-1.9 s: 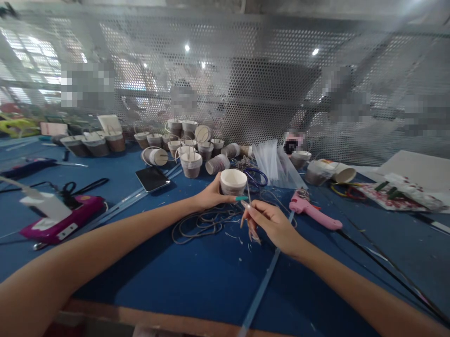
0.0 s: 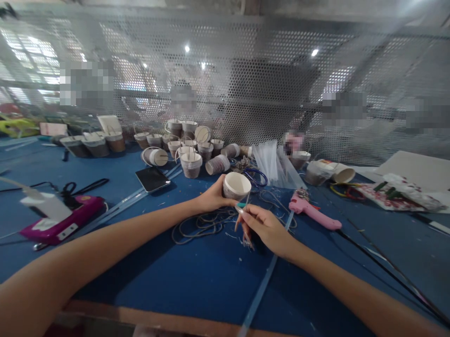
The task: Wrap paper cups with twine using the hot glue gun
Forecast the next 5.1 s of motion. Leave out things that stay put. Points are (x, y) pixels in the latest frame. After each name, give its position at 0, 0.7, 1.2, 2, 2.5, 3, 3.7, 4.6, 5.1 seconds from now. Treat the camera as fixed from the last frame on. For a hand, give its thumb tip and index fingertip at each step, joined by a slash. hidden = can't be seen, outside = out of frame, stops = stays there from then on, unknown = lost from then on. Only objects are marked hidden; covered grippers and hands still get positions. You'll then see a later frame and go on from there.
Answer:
twine-wrapped paper cup: (237, 187) (229, 178) (223, 178) (230, 179) (236, 187) (236, 188) (235, 185) stops
pink hot glue gun: (308, 209) (308, 209) (300, 204) (301, 171) (285, 187) (283, 189) (286, 187) (289, 186) (293, 185)
left hand: (241, 205)/(236, 180) (234, 189)/(228, 172) (216, 182)/(227, 174) (229, 184)/(233, 177) (239, 196)/(238, 182) (240, 197)/(239, 181) (237, 192)/(238, 181) (234, 189)/(235, 179) (233, 190)/(234, 177)
right hand: (239, 212)/(239, 225) (248, 224)/(242, 218) (294, 192)/(309, 188) (293, 181)/(296, 185) (270, 194)/(273, 212) (267, 194)/(278, 215) (270, 191)/(286, 215) (272, 188)/(291, 213) (275, 185)/(287, 209)

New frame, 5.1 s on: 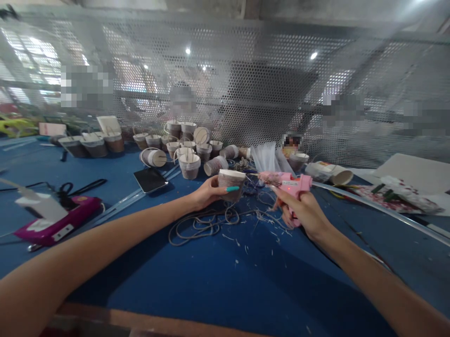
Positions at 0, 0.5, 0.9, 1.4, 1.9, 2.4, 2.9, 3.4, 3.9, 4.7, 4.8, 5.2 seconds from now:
twine-wrapped paper cup: (231, 184) (228, 184) (233, 186) (236, 189) (231, 188) (232, 189) (234, 190) (231, 188) (232, 189) (232, 186) (229, 184) (218, 174)
pink hot glue gun: (290, 186) (297, 201) (302, 207) stops
left hand: (230, 191)/(232, 179) (226, 195)/(230, 178) (231, 203)/(232, 179) (233, 206)/(234, 180) (236, 204)/(230, 181) (236, 204)/(231, 179) (237, 208)/(235, 183) (237, 206)/(232, 178) (236, 205)/(233, 174) (238, 202)/(228, 177) (236, 200)/(225, 176) (225, 184)/(217, 168)
right hand: (272, 187)/(284, 211) (295, 200)/(302, 186) (252, 207)/(259, 194) (255, 205)/(251, 207) (246, 210)/(250, 227) (247, 209)/(247, 224) (244, 210)/(244, 228) (242, 212)/(242, 229) (241, 213)/(242, 229) (241, 228)/(242, 234) (240, 248)/(239, 242) (267, 297)/(252, 272)

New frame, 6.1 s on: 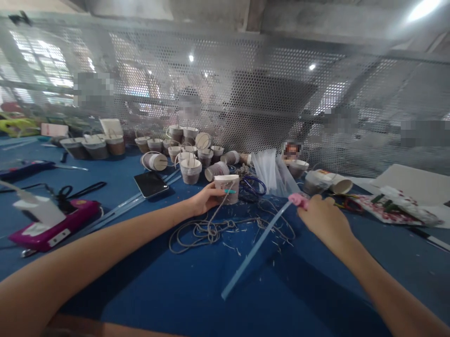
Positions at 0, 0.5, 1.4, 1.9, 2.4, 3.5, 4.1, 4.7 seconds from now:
twine-wrapped paper cup: (227, 188) (232, 194) (235, 197) (234, 197) (233, 196) (232, 193) stops
pink hot glue gun: (300, 202) (295, 192) (281, 207) (281, 206) (282, 206) (284, 204) stops
left hand: (228, 193)/(229, 184) (235, 199)/(236, 187) (239, 206)/(239, 192) (239, 204)/(239, 191) (238, 202)/(237, 191) (237, 196)/(235, 187) (235, 192)/(236, 186) (235, 192)/(236, 186)
right hand: (301, 206)/(311, 203) (287, 190)/(277, 196) (266, 212)/(269, 224) (266, 212)/(262, 217) (269, 214)/(260, 217) (269, 216)/(263, 219) (267, 211)/(278, 223) (267, 212)/(277, 229)

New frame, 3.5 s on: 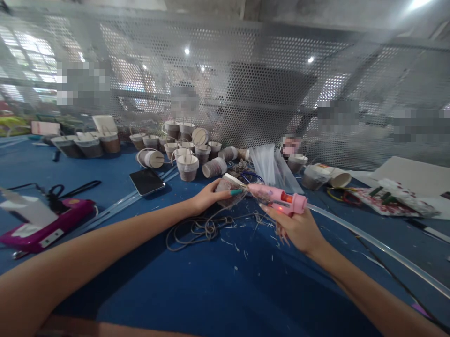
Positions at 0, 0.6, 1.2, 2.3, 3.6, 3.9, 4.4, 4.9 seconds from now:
pink hot glue gun: (282, 199) (283, 198) (284, 200) (284, 200) hidden (316, 214) stops
left hand: (234, 192)/(233, 183) (233, 187)/(233, 181) (232, 188)/(233, 182) (235, 194)/(232, 182) (227, 194)/(227, 178) (229, 199)/(230, 180) (232, 206)/(234, 184) (234, 204)/(231, 182)
right hand: (267, 211)/(261, 214) (265, 206)/(277, 218) (265, 207)/(276, 224) (264, 207)/(277, 223) unknown

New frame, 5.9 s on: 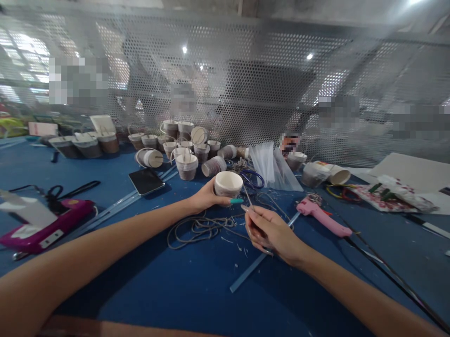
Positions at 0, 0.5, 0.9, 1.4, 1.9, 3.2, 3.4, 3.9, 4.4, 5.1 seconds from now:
pink hot glue gun: (315, 211) (315, 211) (315, 211) (315, 211) (315, 211) (307, 206) (306, 208) (287, 207) (294, 187) (276, 198)
grey twine: (204, 228) (205, 228) (206, 228) (206, 228) (207, 228) (215, 225) stops
left hand: (234, 201)/(231, 180) (232, 200)/(228, 178) (230, 201)/(231, 180) (235, 202)/(231, 180) (236, 203)/(232, 180) (219, 185)/(225, 177) (216, 185)/(226, 178) (210, 184)/(232, 182) (221, 191)/(231, 181) (236, 194)/(228, 181)
right hand: (246, 208)/(251, 226) (246, 209)/(250, 228) (244, 211)/(249, 229) (243, 212)/(248, 232) (241, 214)/(247, 234) (303, 215)/(309, 206) (300, 215)/(311, 204) (281, 210)/(295, 199) (279, 190)/(280, 194) (263, 203)/(261, 212)

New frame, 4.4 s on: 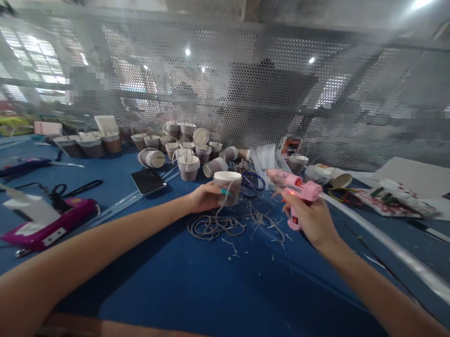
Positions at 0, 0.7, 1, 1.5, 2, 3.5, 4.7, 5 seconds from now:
pink hot glue gun: (295, 190) (278, 200) (273, 201) (276, 199) (281, 198) (274, 202) (277, 198) (286, 195)
left hand: (223, 192)/(232, 182) (237, 196)/(230, 182) (237, 198)/(229, 182) (238, 198)/(232, 182) (237, 195)/(231, 182) (240, 199)/(234, 182) (239, 196)/(232, 182) (235, 190)/(229, 180)
right hand: (280, 192)/(282, 197) (265, 205)/(262, 214) (261, 206)/(262, 217) (263, 204)/(267, 222) (266, 203)/(274, 223) (261, 207)/(259, 218) (261, 204)/(270, 222) (272, 200)/(272, 212)

